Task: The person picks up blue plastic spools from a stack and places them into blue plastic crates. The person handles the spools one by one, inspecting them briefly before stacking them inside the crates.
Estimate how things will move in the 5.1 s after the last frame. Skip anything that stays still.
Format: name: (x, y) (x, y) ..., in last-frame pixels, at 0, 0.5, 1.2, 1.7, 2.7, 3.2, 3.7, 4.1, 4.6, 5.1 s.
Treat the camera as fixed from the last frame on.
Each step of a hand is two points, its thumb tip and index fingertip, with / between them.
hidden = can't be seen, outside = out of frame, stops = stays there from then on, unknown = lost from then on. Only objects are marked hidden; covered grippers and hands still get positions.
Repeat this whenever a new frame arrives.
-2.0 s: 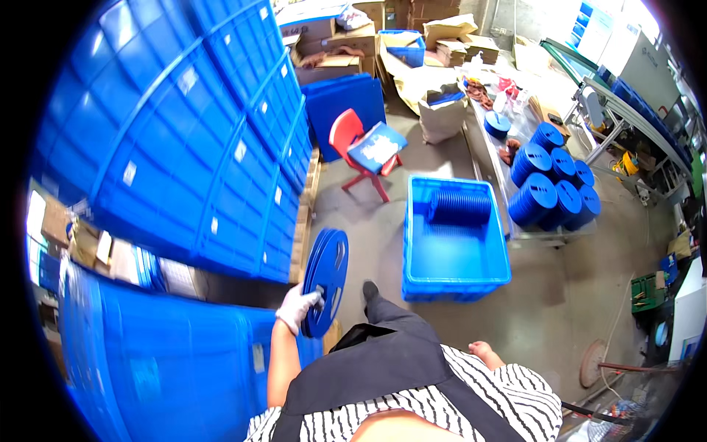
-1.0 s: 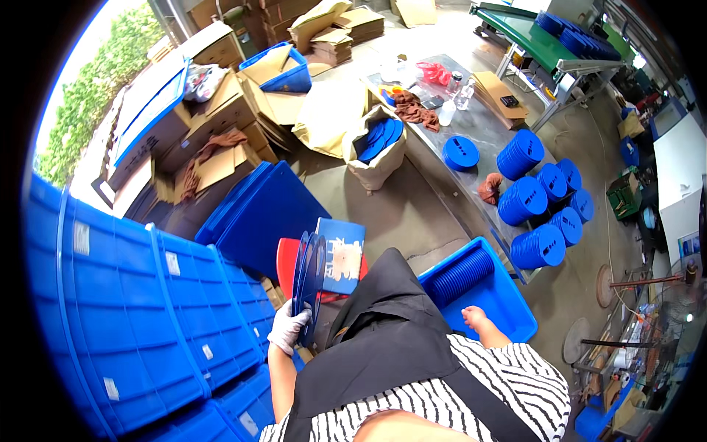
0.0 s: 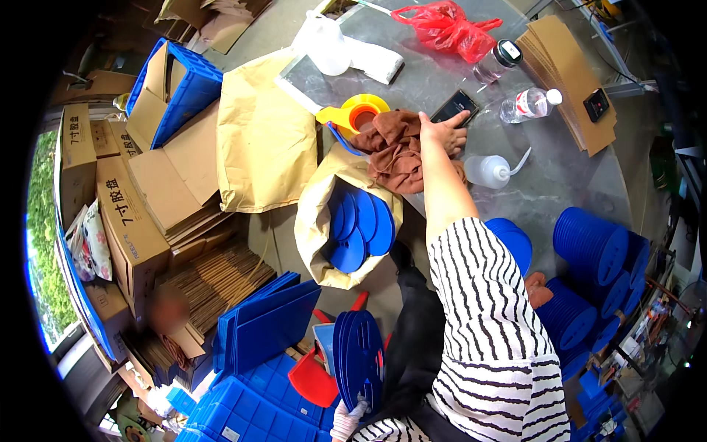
blue plastic spool: (359, 360) (345, 376) outside outside outside outside outside (544, 440) (578, 429) outside
black smartphone: (454, 110) (439, 130) outside outside outside outside outside outside outside outside
left hand: (364, 403)/(360, 396) (353, 406)/(351, 399) outside outside outside outside outside (548, 441)/(547, 438) (577, 432)/(577, 426) outside/(596, 438)
right hand: (423, 116)/(471, 114) (424, 147)/(459, 135) outside outside outside outside outside outside outside outside

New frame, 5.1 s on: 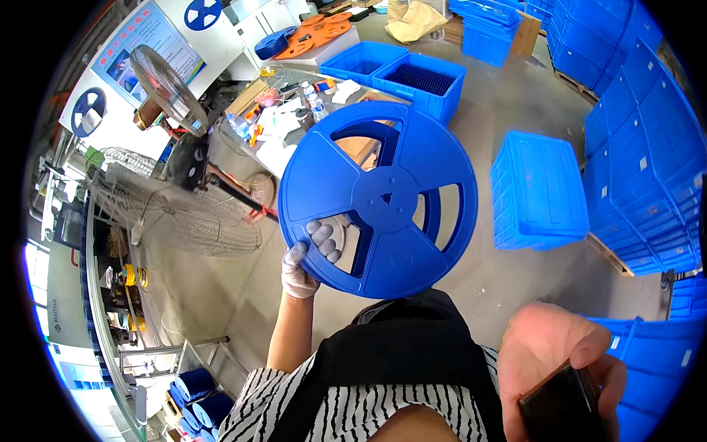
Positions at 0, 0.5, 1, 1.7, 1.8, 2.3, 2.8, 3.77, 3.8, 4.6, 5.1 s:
blue plastic spool: (383, 199) (434, 97) (461, 41) (476, 16) (480, 15) (486, 14) (475, 11) (455, 28) (456, 29) (464, 36) (456, 20)
black smartphone: (560, 408) (595, 154) (547, 30) (554, 4) (557, 4) outside outside outside outside outside outside
left hand: (300, 246)/(312, 225) (364, 122)/(371, 112) (412, 44)/(417, 40) (451, 13)/(450, 14) (457, 11)/(455, 13) (465, 7)/(464, 10) (461, 5)/(460, 8) (443, 21)/(440, 25) (444, 22)/(441, 25) (459, 33)/(454, 36) (457, 19)/(450, 22)
right hand: outside (588, 160)/(641, 160) (534, 23)/(557, 8) (550, 0)/outside outside outside outside outside outside outside outside

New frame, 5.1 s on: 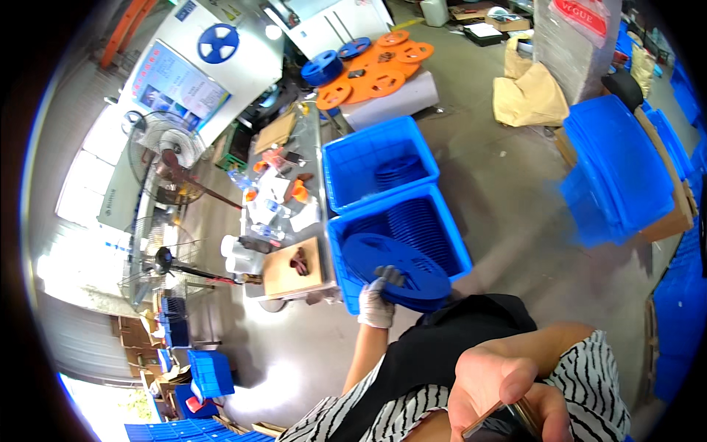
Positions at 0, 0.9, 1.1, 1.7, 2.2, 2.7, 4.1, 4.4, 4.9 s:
blue plastic spool: (397, 271) (437, 219) (448, 229) (446, 227) (446, 225) (446, 234) (426, 249) stops
black smartphone: (503, 425) outside stops
left hand: (384, 280)/(381, 267) (377, 287)/(375, 260) (378, 291)/(382, 265) (387, 278)/(391, 250) outside (379, 432)/(411, 423) (435, 233)/(417, 226) (434, 236)/(416, 228) (418, 233)/(411, 224)
right hand: outside (533, 199)/(552, 171) (528, 221)/(507, 227) (536, 215)/(512, 217) (530, 212)/(508, 215) (529, 218)/(508, 223) (507, 239)/(485, 245) stops

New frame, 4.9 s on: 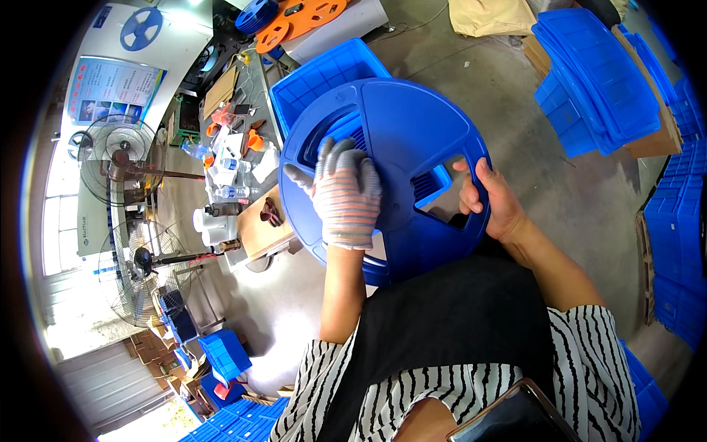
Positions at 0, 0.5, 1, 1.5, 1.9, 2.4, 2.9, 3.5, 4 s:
blue plastic spool: (383, 182) (396, 123) (393, 128) (393, 130) (392, 143) (409, 152) (413, 130) (398, 116) (401, 127)
left hand: (369, 162)/(359, 152) (290, 216)/(285, 203) (315, 209)/(325, 187) (314, 215)/(320, 187) (323, 211)/(324, 183) (425, 207)/(412, 175) (354, 210)/(352, 197) (329, 209)/(320, 196) (307, 209)/(291, 198)
right hand: (482, 158)/(455, 166) (522, 116)/(489, 117) (515, 119)/(483, 121) (513, 121)/(480, 121) (494, 131)/(484, 135) (401, 173)/(399, 182) (518, 114)/(480, 130) (539, 104)/(501, 113) (534, 115)/(501, 127)

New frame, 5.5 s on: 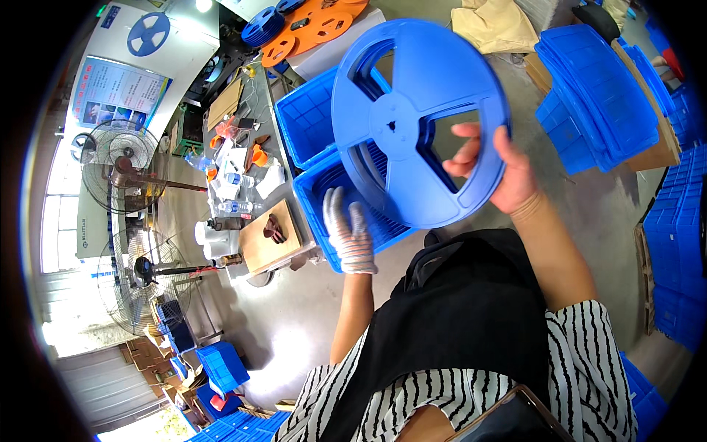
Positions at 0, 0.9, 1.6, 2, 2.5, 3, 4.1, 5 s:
blue plastic spool: (407, 125) (378, 155) (376, 124) (371, 114) (367, 126) (379, 220) (384, 118) (378, 101)
blue plastic spool: hidden (297, 224) (328, 219) (342, 232) (385, 258) (393, 233) hidden hidden
black smartphone: (511, 420) (511, 420) (511, 420) (511, 420) (511, 420) (511, 420) (567, 11) outside
left hand: (356, 204)/(339, 191) (296, 247)/(317, 222) (336, 237)/(342, 212) (360, 250)/(353, 219) (399, 263)/(387, 242) (405, 199)/(388, 199) (407, 98)/(389, 86) (393, 83)/(382, 84)
right hand: (507, 126)/(458, 130) (403, 116)/(395, 131) (406, 77)/(397, 90) (396, 62)/(387, 76) (390, 65)/(381, 82) (422, 215)/(396, 208) outside outside

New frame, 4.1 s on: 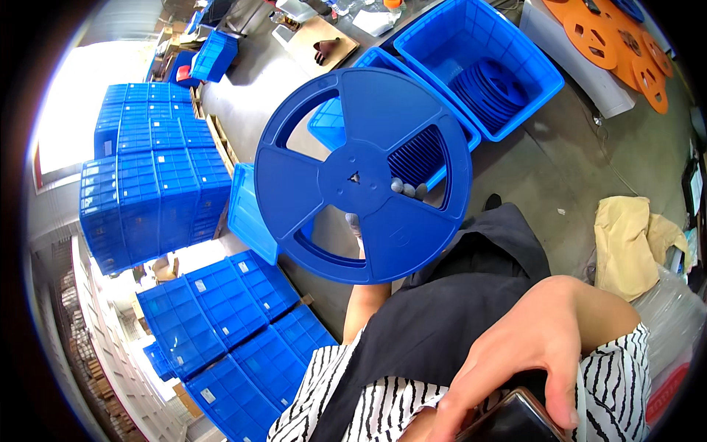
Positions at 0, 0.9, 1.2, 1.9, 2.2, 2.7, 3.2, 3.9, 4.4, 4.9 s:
blue plastic spool: (357, 177) (390, 158) (365, 137) (363, 130) (378, 107) (391, 101) (372, 53) hidden hidden hidden
blue plastic spool: hidden hidden hidden (359, 137) (372, 110) (386, 103) hidden hidden hidden hidden
black smartphone: (511, 421) (655, 345) (685, 309) hidden hidden hidden hidden hidden hidden hidden
left hand: (348, 216)/(385, 179) (386, 186)/(416, 156) (354, 162)/(386, 133) (367, 130)/(380, 131) (382, 102)/(389, 105) (393, 98)/(403, 100) (404, 79)/(400, 78) unknown

